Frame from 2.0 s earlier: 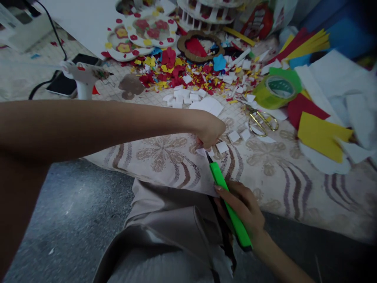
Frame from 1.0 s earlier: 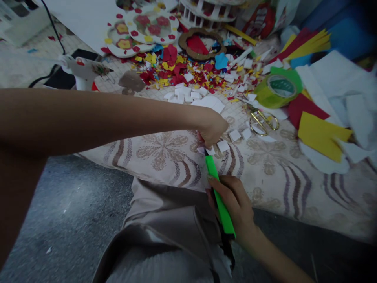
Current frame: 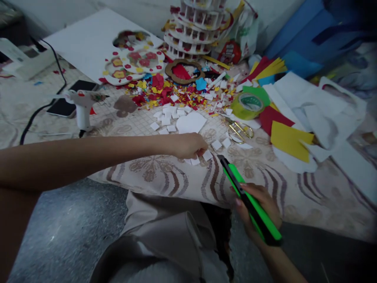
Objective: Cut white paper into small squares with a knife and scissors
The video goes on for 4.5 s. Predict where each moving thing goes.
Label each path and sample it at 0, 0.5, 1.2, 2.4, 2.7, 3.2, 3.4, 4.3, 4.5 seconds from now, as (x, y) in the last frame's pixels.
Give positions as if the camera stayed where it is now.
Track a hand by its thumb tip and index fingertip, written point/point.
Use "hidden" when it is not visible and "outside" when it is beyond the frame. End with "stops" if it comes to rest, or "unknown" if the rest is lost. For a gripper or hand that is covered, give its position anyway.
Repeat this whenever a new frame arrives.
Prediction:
green utility knife: (249, 200) (258, 189) (259, 187) (260, 163) (268, 168) (340, 180) (331, 185) (291, 166) (289, 164)
small white paper square: (195, 161) (195, 161) (195, 158) (205, 140) stops
small white paper scrap: (188, 161) (188, 161) (188, 161) (188, 161) (186, 162) (249, 142) stops
left hand: (193, 156)/(199, 158) (195, 156)/(199, 158) (195, 151)/(200, 153) (202, 133)/(208, 129) (184, 163)/(188, 160) (238, 150)/(253, 140) (224, 138)/(229, 141) (212, 126)/(216, 128) (218, 127)/(219, 126)
right hand: (235, 198)/(236, 188) (246, 187)/(250, 177) (248, 185)/(251, 177) (242, 164)/(251, 159) (251, 167)/(262, 165) (313, 173)/(341, 175) (305, 177)/(327, 178) (274, 163)/(286, 161) (272, 161)/(284, 160)

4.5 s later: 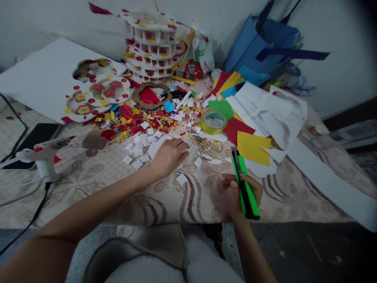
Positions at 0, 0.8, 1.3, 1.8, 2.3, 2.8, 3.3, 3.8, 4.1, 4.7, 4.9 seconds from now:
green utility knife: (244, 184) (244, 182) (223, 163) (255, 159) (208, 139) (191, 153) (185, 146) (183, 146) (185, 146) (199, 149) (241, 130)
small white paper square: (199, 162) (199, 162) (199, 162) (199, 162) (199, 162) (181, 155) (179, 154) (177, 153) (177, 153) (172, 156) (158, 152)
left hand: (187, 153)/(188, 150) (208, 159)/(210, 159) (208, 157)/(207, 158) (195, 156)/(195, 155) (155, 146)/(156, 147) (159, 155)/(159, 158) (163, 154)/(164, 156) (165, 155)/(168, 157) (166, 155)/(168, 155) (168, 156)/(170, 154) (157, 154)/(159, 154)
right hand: (232, 182)/(241, 179) (231, 181)/(239, 176) (220, 168)/(214, 160) (243, 160)/(247, 152) (197, 144)/(199, 136) (187, 158)/(182, 151) (185, 156)/(176, 147) (182, 155)/(174, 147) (183, 155)/(176, 147) (192, 151)/(189, 147) (225, 136)/(230, 131)

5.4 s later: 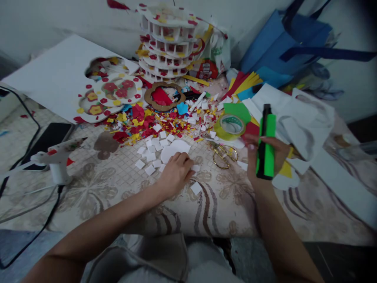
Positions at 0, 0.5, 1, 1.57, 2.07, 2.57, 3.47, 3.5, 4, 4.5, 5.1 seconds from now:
green utility knife: (266, 143) (223, 171) (223, 161) (221, 162) (219, 162) (233, 157) (260, 149) (260, 149) (248, 153) (227, 163) (205, 165)
cloud-shaped white paper: (175, 152) (175, 152) (175, 152) (175, 152) (175, 152) (175, 152) (175, 152) (175, 152) (175, 152) (179, 157) (179, 158)
small white paper square: (196, 167) (192, 154) (200, 163) (200, 165) (200, 167) (164, 156) hidden hidden hidden hidden hidden
left hand: (192, 172)/(193, 167) (189, 158)/(190, 152) (197, 167)/(200, 160) (196, 170)/(200, 162) (197, 171)/(201, 164) (171, 155)/(172, 149) (181, 196)/(189, 190) (177, 196)/(186, 189) (172, 178)/(173, 166) (177, 180)/(181, 169) (165, 166)/(175, 159)
right hand: (249, 146)/(261, 140) (212, 171)/(210, 166) (207, 166)/(216, 155) (208, 167)/(214, 156) (208, 166)/(211, 156) unknown

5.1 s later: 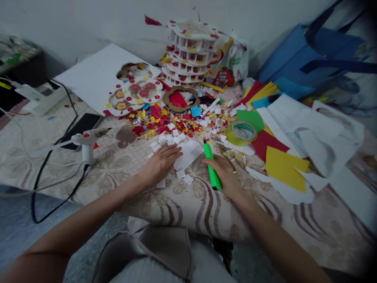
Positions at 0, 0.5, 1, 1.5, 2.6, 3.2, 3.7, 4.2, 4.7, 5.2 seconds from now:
green utility knife: (212, 165) (221, 161) (220, 162) (225, 163) (234, 162) (233, 166) (255, 194) (225, 189) (236, 188) (241, 190)
cloud-shaped white paper: (188, 155) (190, 157) (192, 161) (198, 166) stops
small white paper square: (188, 179) (188, 179) (188, 179) (188, 179) (188, 179) hidden hidden (210, 173) (201, 179) (192, 185)
left hand: (175, 161)/(184, 155) (178, 180)/(192, 177) (185, 181)/(194, 174) (159, 174)/(161, 167) (186, 169)/(187, 163) (208, 177)/(209, 173) (208, 177)/(210, 172) (207, 178)/(210, 171) (209, 181)/(211, 170) (176, 163)/(176, 154)
right hand: (211, 172)/(200, 162) (216, 167)/(209, 156) (215, 166)/(209, 156) (217, 166)/(213, 158) (224, 163)/(222, 154) (223, 167)/(221, 159) (238, 191)/(239, 181) (219, 192)/(213, 181) (224, 189)/(224, 178) (228, 189)/(228, 181)

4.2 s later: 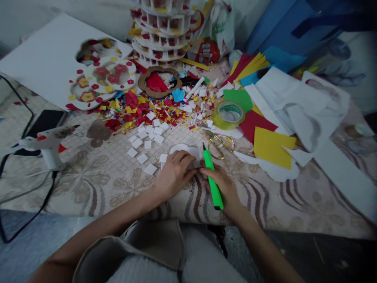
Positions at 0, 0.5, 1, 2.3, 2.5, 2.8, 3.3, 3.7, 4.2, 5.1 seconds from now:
green utility knife: (213, 178) (223, 177) (228, 178) (230, 179) (229, 178) (226, 179) (216, 179) (222, 178) (222, 178) (225, 178)
small white paper square: (195, 164) (187, 171) (178, 178) (197, 163) stops
left hand: (194, 169)/(196, 161) (196, 171)/(198, 160) (158, 157)/(157, 148) (194, 168)/(198, 161) (195, 166)/(199, 160) (195, 166)/(199, 160) (195, 167)/(198, 160) (193, 165)/(199, 157) (199, 166)/(198, 160) (194, 172)/(200, 165)
right hand: (207, 182)/(199, 171) (211, 178)/(210, 168) (215, 178)/(214, 170) (216, 178)/(217, 169) (216, 178)/(216, 169) (214, 179)/(212, 170) (208, 181)/(202, 171) (211, 179)/(209, 169) (211, 178)/(208, 168) (212, 179)/(212, 168)

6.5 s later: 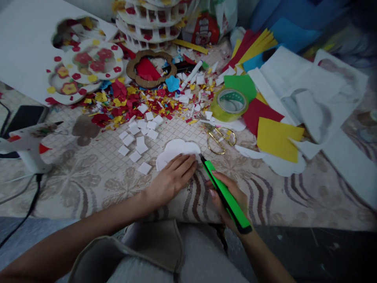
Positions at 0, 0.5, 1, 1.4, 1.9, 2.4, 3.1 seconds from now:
green utility knife: (226, 194) (218, 196) (219, 202) (227, 212) (223, 198) (219, 195) (231, 211)
right hand: (210, 189)/(211, 175) (207, 189)/(206, 173) (208, 194)/(207, 178) (213, 202)/(213, 188) (208, 193)/(209, 178) (205, 191)/(207, 174) (216, 202)/(219, 187)

